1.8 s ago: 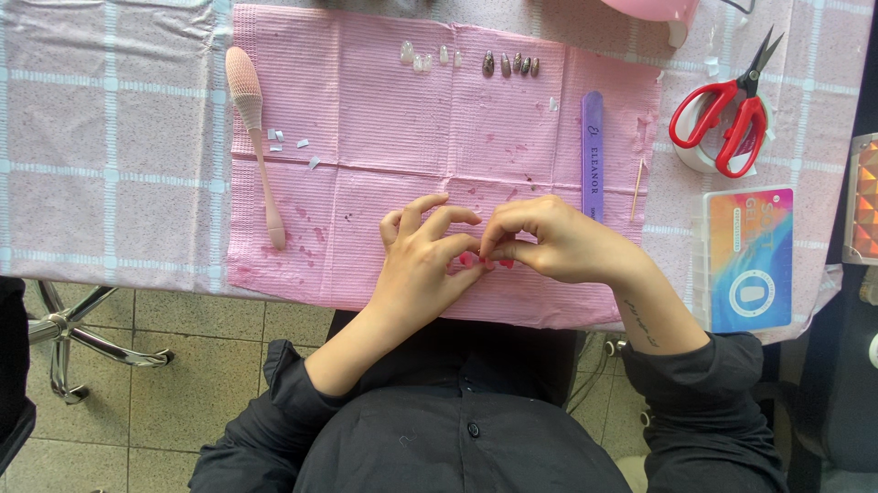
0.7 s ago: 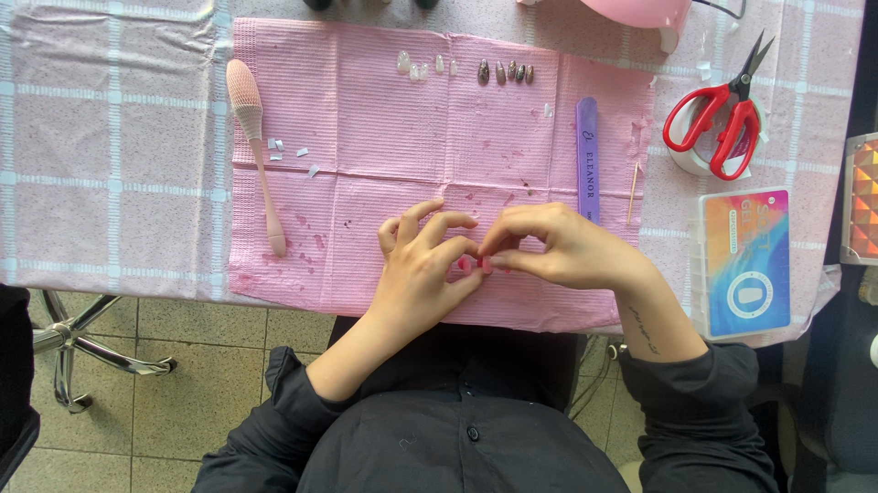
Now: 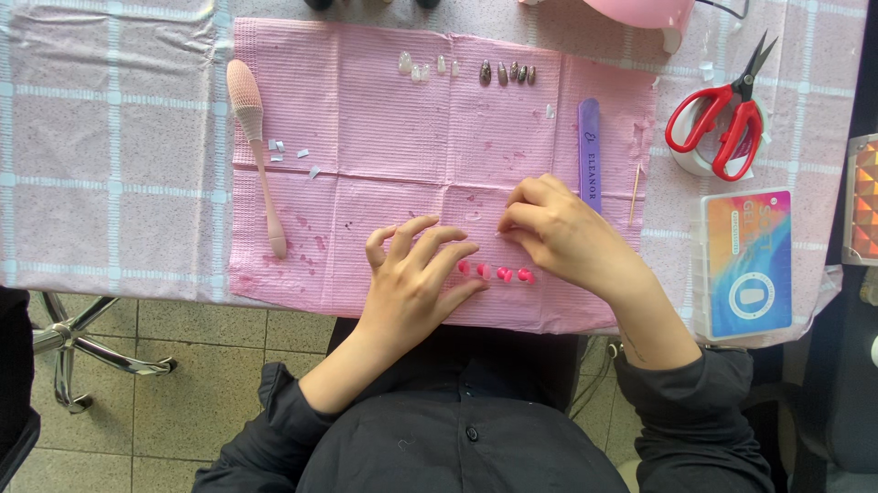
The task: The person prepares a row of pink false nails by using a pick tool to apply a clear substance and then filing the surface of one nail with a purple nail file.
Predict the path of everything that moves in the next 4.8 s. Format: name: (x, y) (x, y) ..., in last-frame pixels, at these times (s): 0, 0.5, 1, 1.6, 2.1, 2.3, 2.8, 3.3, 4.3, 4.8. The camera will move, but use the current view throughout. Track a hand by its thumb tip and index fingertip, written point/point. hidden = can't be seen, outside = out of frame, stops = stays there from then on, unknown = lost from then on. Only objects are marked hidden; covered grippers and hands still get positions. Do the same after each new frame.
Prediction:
clear false nail tip: hidden hidden (507, 232) (526, 254) (512, 263) (517, 264) (512, 269) stops
left hand: (478, 279)/(472, 252) (446, 279)/(439, 264) (446, 278)/(439, 263) (475, 319)/(476, 310) (488, 321)/(502, 288) (490, 323)/(501, 286) (489, 322)/(501, 283) (487, 323)/(500, 283) (487, 323)/(502, 283) (488, 320)/(507, 282)
right hand: (506, 236)/(509, 231) (512, 240)/(514, 239) (520, 242)/(507, 233) (529, 261)/(523, 252) (515, 267)/(511, 259) (517, 266)/(515, 260) (513, 268)/(523, 250) (511, 272)/(527, 255) (511, 272)/(513, 256) (510, 273)/(507, 265)

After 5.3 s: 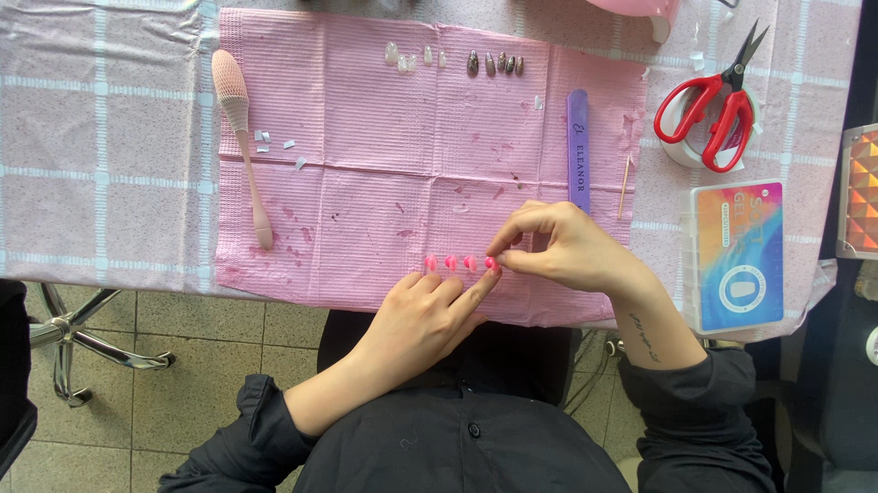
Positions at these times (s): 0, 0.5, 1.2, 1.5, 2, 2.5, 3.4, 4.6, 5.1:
clear strip with pink nail stands: (472, 263) (471, 262) (470, 262) (472, 263) (469, 254) (461, 221) stops
pink nail stand with false nail: (471, 263) (471, 263) (471, 263) (471, 263) (468, 253) (463, 222) stops
clear false nail tip: (492, 259) (491, 259) (492, 262) (492, 262) (487, 265) (474, 239) stops
clear false nail tip: (460, 208) (460, 208) (476, 198) (527, 207) (545, 236) (530, 238) (505, 242) (495, 256) (489, 258)
left hand: (480, 312)/(497, 270) (478, 315)/(496, 271) (443, 316)/(451, 306) (433, 282)/(422, 246) (424, 242)/(425, 229) (426, 233)/(417, 190) (491, 277)/(405, 177) (486, 268)/(411, 178) (485, 269)/(415, 179)
right hand: (499, 262)/(490, 258) (499, 262)/(488, 252) (481, 202)/(481, 199) (529, 215)/(529, 205) (545, 242)/(548, 241) (528, 248)/(534, 240) (510, 246)/(511, 236) (508, 255)/(508, 254) (500, 254)/(513, 252)

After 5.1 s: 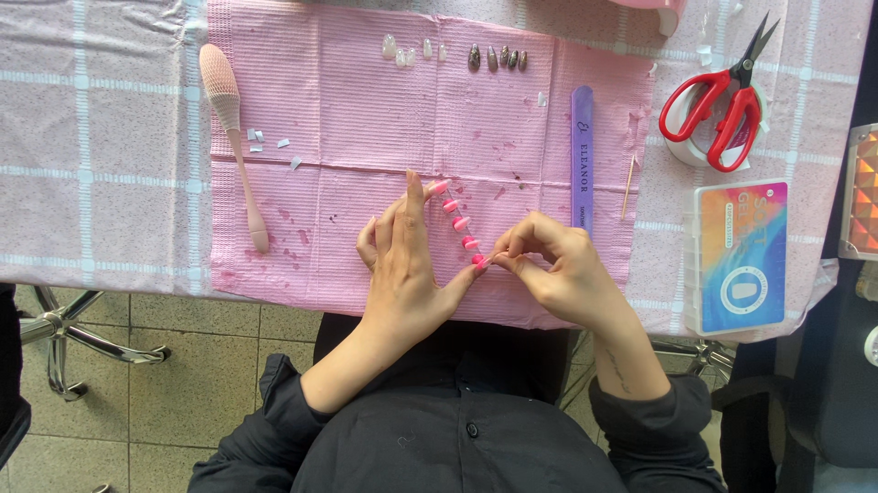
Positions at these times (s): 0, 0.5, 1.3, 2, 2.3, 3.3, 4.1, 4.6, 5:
purple nail file: (582, 164) (582, 164) (582, 164) (584, 161) (592, 158) (544, 202) (503, 242) (501, 252) (521, 246)
pink nail stand with false nail: (461, 223) (461, 223) (461, 223) (461, 223) (462, 223) (452, 251) (508, 293) (498, 294) (504, 301)
left hand: (483, 270)/(411, 179) (481, 271)/(412, 180) (477, 271)/(415, 179) (450, 245)/(439, 223) (453, 239)/(449, 223) (457, 248)/(453, 252) (498, 285)/(505, 289) (481, 281)/(495, 285) (488, 290)/(498, 290)
right hand: (499, 256)/(512, 254) (496, 259)/(499, 255) (488, 265)/(487, 257) (566, 202)/(588, 196) (578, 203)/(603, 185) (538, 249)/(558, 204) (532, 305)/(532, 258) (545, 311)/(539, 265) (543, 313)/(548, 254)

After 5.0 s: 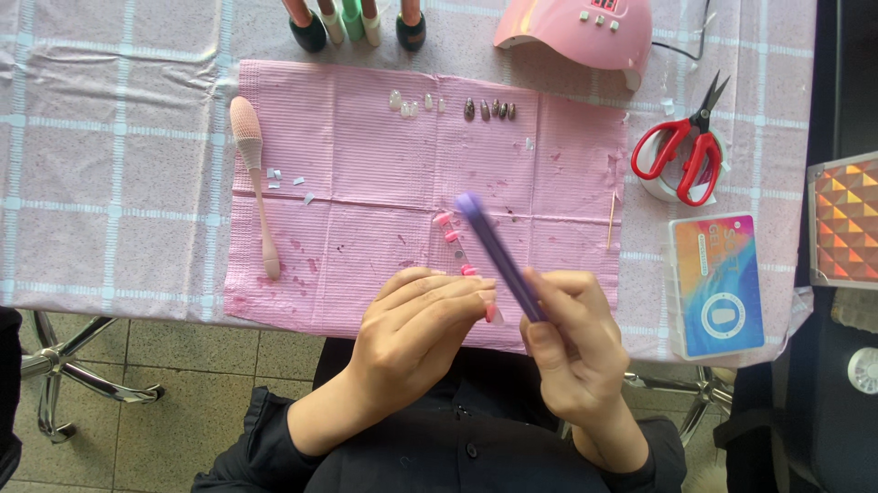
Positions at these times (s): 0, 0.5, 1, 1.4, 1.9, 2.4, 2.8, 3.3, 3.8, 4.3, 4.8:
purple nail file: (501, 259) (526, 279) (516, 254) (514, 241) (520, 271) (497, 276) (486, 293) (470, 276) (484, 282) (462, 271) (461, 263)
pink nail stand with false nail: (491, 312) (497, 320) (498, 317) (493, 303) (493, 326) (484, 308) (481, 304) (476, 299) stops
left hand: (478, 305)/(487, 305) (486, 311)/(489, 314) (480, 312)/(495, 303) (486, 305)/(494, 304) (487, 334)/(494, 330) (480, 318)/(488, 306) (474, 307)/(474, 293) (482, 311)/(472, 303) (473, 303)/(467, 296) stops
right hand: (529, 327)/(531, 274) (504, 331)/(538, 273) (496, 327)/(523, 267) (487, 311)/(516, 249) (495, 337)/(532, 277) (502, 328)/(517, 279) (501, 331)/(507, 301) (509, 319)/(507, 290) (513, 322)/(514, 292) (502, 317)/(500, 287) (503, 315)/(498, 276)

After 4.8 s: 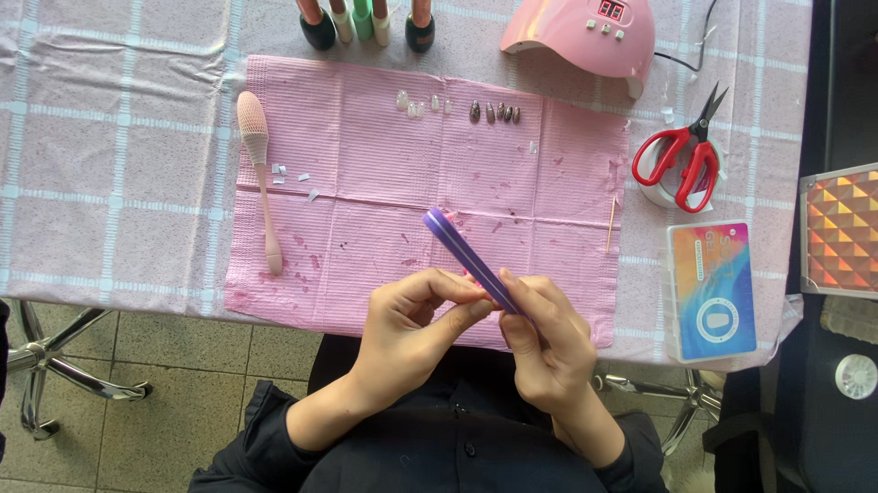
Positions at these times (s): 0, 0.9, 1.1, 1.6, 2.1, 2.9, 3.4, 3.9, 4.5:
purple nail file: (472, 263) (490, 289) (497, 286) (471, 273) (466, 257) (455, 236) (467, 264) (450, 244) (510, 247)
pink nail stand with false nail: (487, 296) (469, 296) (472, 293) (471, 300) hidden hidden hidden hidden (492, 307)
left hand: (485, 307)/(481, 298) (469, 309)/(463, 290) (467, 310)/(470, 288) (471, 304)/(468, 293) (477, 303)/(476, 294) (477, 282)/(470, 268) (471, 291)/(468, 283) (473, 288)/(470, 279) (484, 329)/(485, 303)
right hand: (510, 316)/(506, 277) (539, 334)/(529, 294) (542, 334)/(535, 294) (519, 322)/(510, 283) (512, 313)/(505, 273) (493, 293)/(487, 261) (502, 317)/(504, 282) (501, 299)/(499, 264) (499, 318)/(528, 265)

